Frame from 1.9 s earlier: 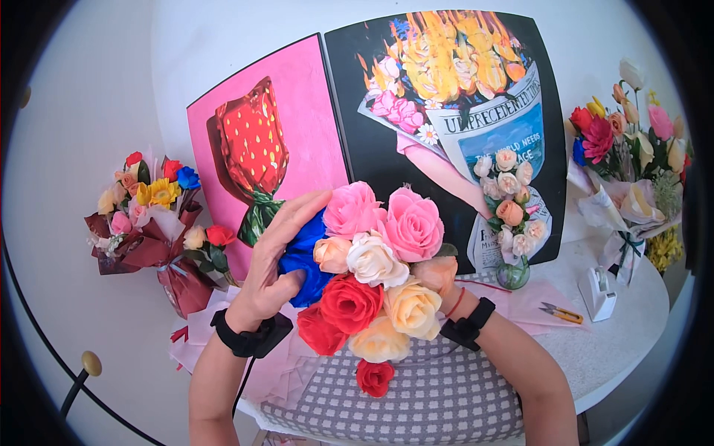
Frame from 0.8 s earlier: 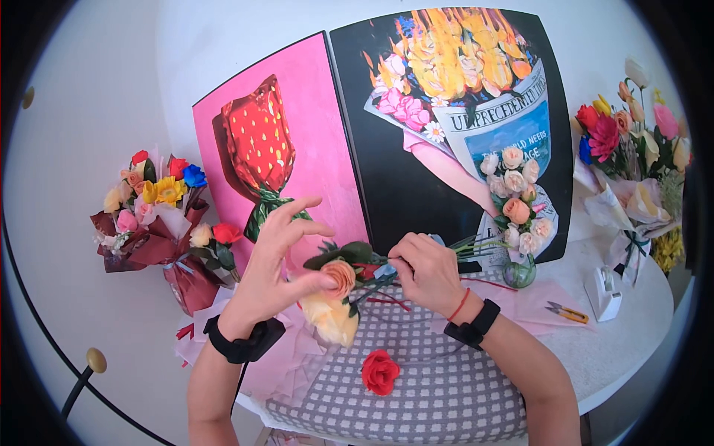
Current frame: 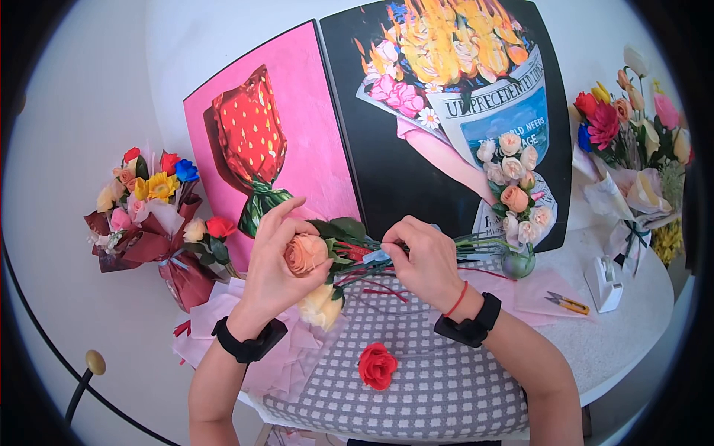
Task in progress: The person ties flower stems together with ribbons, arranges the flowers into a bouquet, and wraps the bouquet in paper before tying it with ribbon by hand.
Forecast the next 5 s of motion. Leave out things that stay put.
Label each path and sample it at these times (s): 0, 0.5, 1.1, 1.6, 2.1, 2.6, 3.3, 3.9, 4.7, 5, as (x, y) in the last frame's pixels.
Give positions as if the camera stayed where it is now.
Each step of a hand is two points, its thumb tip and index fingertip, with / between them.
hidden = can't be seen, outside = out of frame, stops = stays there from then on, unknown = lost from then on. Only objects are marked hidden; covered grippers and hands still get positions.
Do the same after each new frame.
multicolored rose bouquet: (337, 254) (338, 252) (348, 217) (352, 213) (350, 211) (356, 213) (390, 209) (443, 216) (425, 224) (418, 224)
left hand: (318, 264)/(310, 237) (324, 266)/(315, 228) (366, 276)/(332, 212) (365, 241)/(346, 210) (349, 229)/(332, 201) (347, 236)/(331, 196) (328, 299)/(292, 181) (360, 351)/(365, 231) (422, 331)/(399, 269) (431, 323)/(403, 247)
right hand: (393, 247)/(396, 247) (394, 240)/(399, 240) (403, 229)/(407, 229) (404, 230)/(408, 230) (405, 229)/(409, 228) (404, 232)/(401, 223) (415, 224)/(420, 214) (455, 210)/(443, 195) (481, 190)/(457, 170) (460, 172)/(437, 154)

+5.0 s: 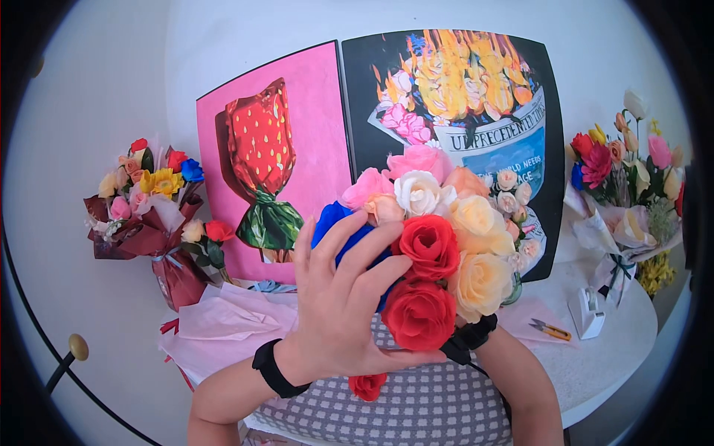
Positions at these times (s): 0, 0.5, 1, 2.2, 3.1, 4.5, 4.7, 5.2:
multicolored rose bouquet: (422, 248) (426, 242) (430, 255) (393, 313) (345, 204) (275, 201) (304, 188) (347, 165)
left hand: (430, 334)/(414, 265) (422, 328)/(425, 257) (382, 318)/(358, 257) (347, 269)/(392, 260) (371, 237)/(357, 209) (327, 265)/(321, 248) (333, 273)/(326, 253) (237, 341)/(241, 326)
right hand: (460, 203)/(441, 185) (434, 210)/(421, 189) (442, 203)/(432, 180) (434, 251)/(419, 237) (422, 232)/(417, 204) (334, 288)/(347, 251) (332, 288)/(330, 261) (373, 258)/(372, 265)

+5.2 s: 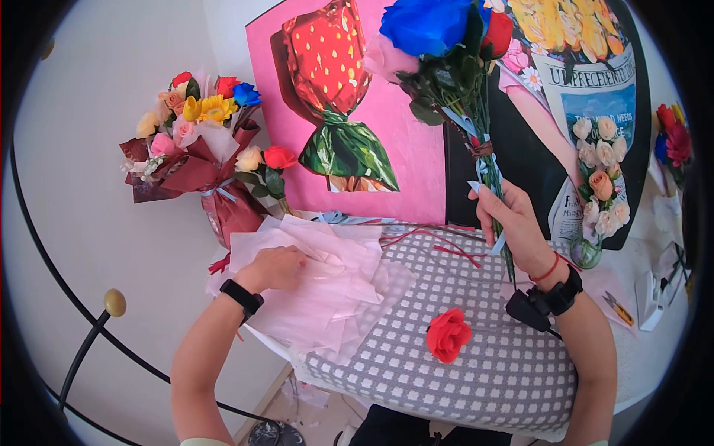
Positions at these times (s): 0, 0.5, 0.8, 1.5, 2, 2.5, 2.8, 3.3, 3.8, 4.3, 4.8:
multicolored rose bouquet: (452, 72) (456, 69) (470, 57) hidden (555, 135) (513, 172) (475, 183) (448, 231) (419, 270) (413, 268) (419, 268)
loose red rose head: (448, 336) (448, 336) (448, 336) (448, 336) (448, 336) (441, 292) (397, 226) hidden hidden hidden hidden
pale pink folded paper sheet: (307, 256) (295, 231) (311, 237) (310, 249) stops
left hand: (296, 282)/(302, 264) (275, 229)/(278, 228) (298, 242)/(295, 238) (456, 281)/(463, 262) (445, 369)/(486, 297) (438, 310)/(450, 288) (402, 227)/(407, 209) (444, 329)/(458, 298) (463, 326)/(460, 315) (501, 329)/(500, 313) (514, 330)/(511, 314)
right hand: (481, 190)/(475, 199) (483, 196)/(474, 199) (514, 176)/(505, 171) (675, 183)/(651, 174) (600, 263)/(590, 261) (552, 272)/(546, 277) (535, 276)/(532, 275) (502, 306)/(505, 301) (583, 310)/(581, 298) (627, 323)/(626, 309) (634, 320)/(635, 313)

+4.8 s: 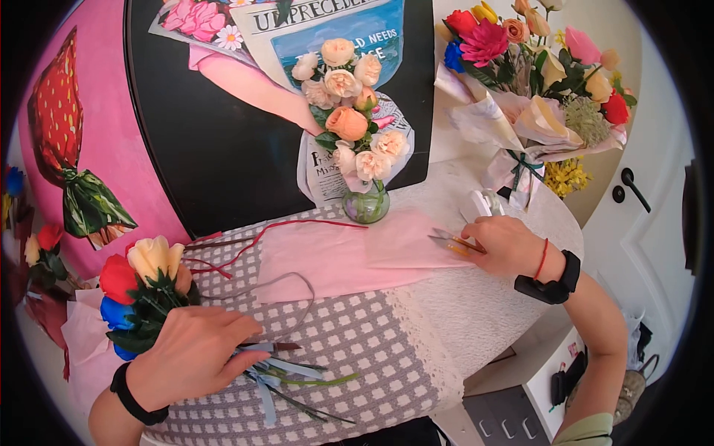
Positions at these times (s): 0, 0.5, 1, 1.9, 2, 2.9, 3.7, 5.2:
multicolored rose bouquet: (162, 310) (159, 308) (159, 308) (159, 308) (159, 308) (159, 308) (159, 308) (125, 117)
yellow thread snips: (456, 242) (406, 285) stops
pale pink folded paper sheet: (407, 241) (407, 241) (407, 241) (396, 245) (397, 245) (336, 273) (244, 318) (197, 141)
left hand: (263, 357)/(249, 340) (286, 429)/(271, 411) (268, 412)/(262, 397) (354, 297)/(369, 273) (353, 299)/(368, 273) (283, 341)/(298, 314) (210, 389)/(199, 348) (144, 210)/(146, 185)
right hand: (475, 255)/(472, 247) (428, 249)/(429, 230) (415, 232)/(417, 209) (356, 203)/(364, 179) (357, 203)/(363, 179) (422, 281)/(422, 258) (351, 281)/(359, 281) (183, 162)/(184, 143)

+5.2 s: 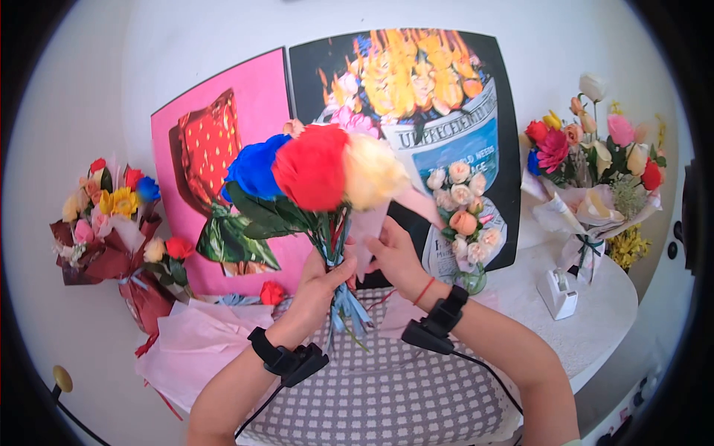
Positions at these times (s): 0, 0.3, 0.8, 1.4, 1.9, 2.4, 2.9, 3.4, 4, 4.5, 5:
multicolored rose bouquet: (321, 195) (321, 214) (335, 227) (354, 242) (340, 253) (336, 246) (351, 228) (369, 181) (314, 208) (302, 210) (301, 231)
pale pink folded paper sheet: (368, 223) (359, 113) (332, 133) (388, 156) (374, 160) (354, 155) (357, 129) (368, 106) (340, 131) (319, 151) (320, 138)
pale pink folded paper sheet: (210, 334) (210, 334) (210, 334) (210, 334) (210, 334) (210, 334) (210, 334) (210, 334) (227, 324) (244, 211) (237, 154)
left hand: (356, 260)/(350, 245) (356, 255)/(350, 237) (348, 272)/(338, 245) (355, 288)/(363, 279) (358, 296)/(362, 281) (357, 280)/(356, 258) (362, 279)/(361, 258) (275, 303)/(282, 281) (209, 331)/(214, 326) (261, 299)/(265, 275) (266, 261)/(248, 236)
right hand: (365, 236)/(363, 223) (358, 215)/(354, 200) (355, 236)/(350, 215) (398, 230)/(376, 222) (361, 284)/(356, 256) (346, 289)/(342, 270) (360, 265)/(354, 242) (361, 222)/(364, 236) (328, 249)/(337, 260) (317, 258)/(308, 250) (312, 273)/(303, 250)

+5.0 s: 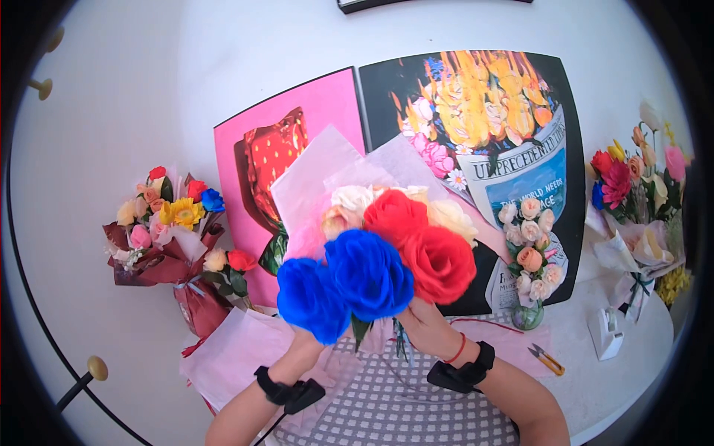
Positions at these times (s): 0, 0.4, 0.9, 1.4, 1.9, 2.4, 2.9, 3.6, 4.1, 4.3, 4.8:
multicolored rose bouquet: (374, 262) (364, 286) (367, 290) (363, 287) (359, 302) (340, 305) (353, 303) (358, 287) (374, 323) (380, 342) (372, 350)
pale pink folded paper sheet: (402, 173) (383, 176) (398, 182) (387, 175) (393, 187) (395, 187) (416, 196) (412, 190) (430, 217) (449, 238) (464, 265)
pale pink folded paper sheet: (315, 184) (287, 192) (291, 194) (288, 202) (293, 206) (285, 203) (305, 198) (310, 192) (308, 217) (320, 236) (321, 245)
left hand: (342, 297)/(324, 269) (354, 330)/(338, 302) (361, 336)/(349, 306) (385, 346)/(378, 317) (363, 350)/(363, 327) (378, 343)/(377, 321) (391, 342)/(391, 320) (408, 326)/(405, 306) (381, 327)/(378, 307) (370, 323)/(366, 303) (357, 340)/(353, 321)
right hand: (385, 309)/(378, 285) (374, 338)/(372, 296) (380, 340)/(374, 307) (371, 339)/(371, 299) (372, 337)/(370, 301) (387, 325)/(386, 293) (395, 309)/(397, 287) (378, 326)/(382, 292) (377, 330)/(381, 303) (391, 332)/(396, 303) (400, 333)/(410, 300)

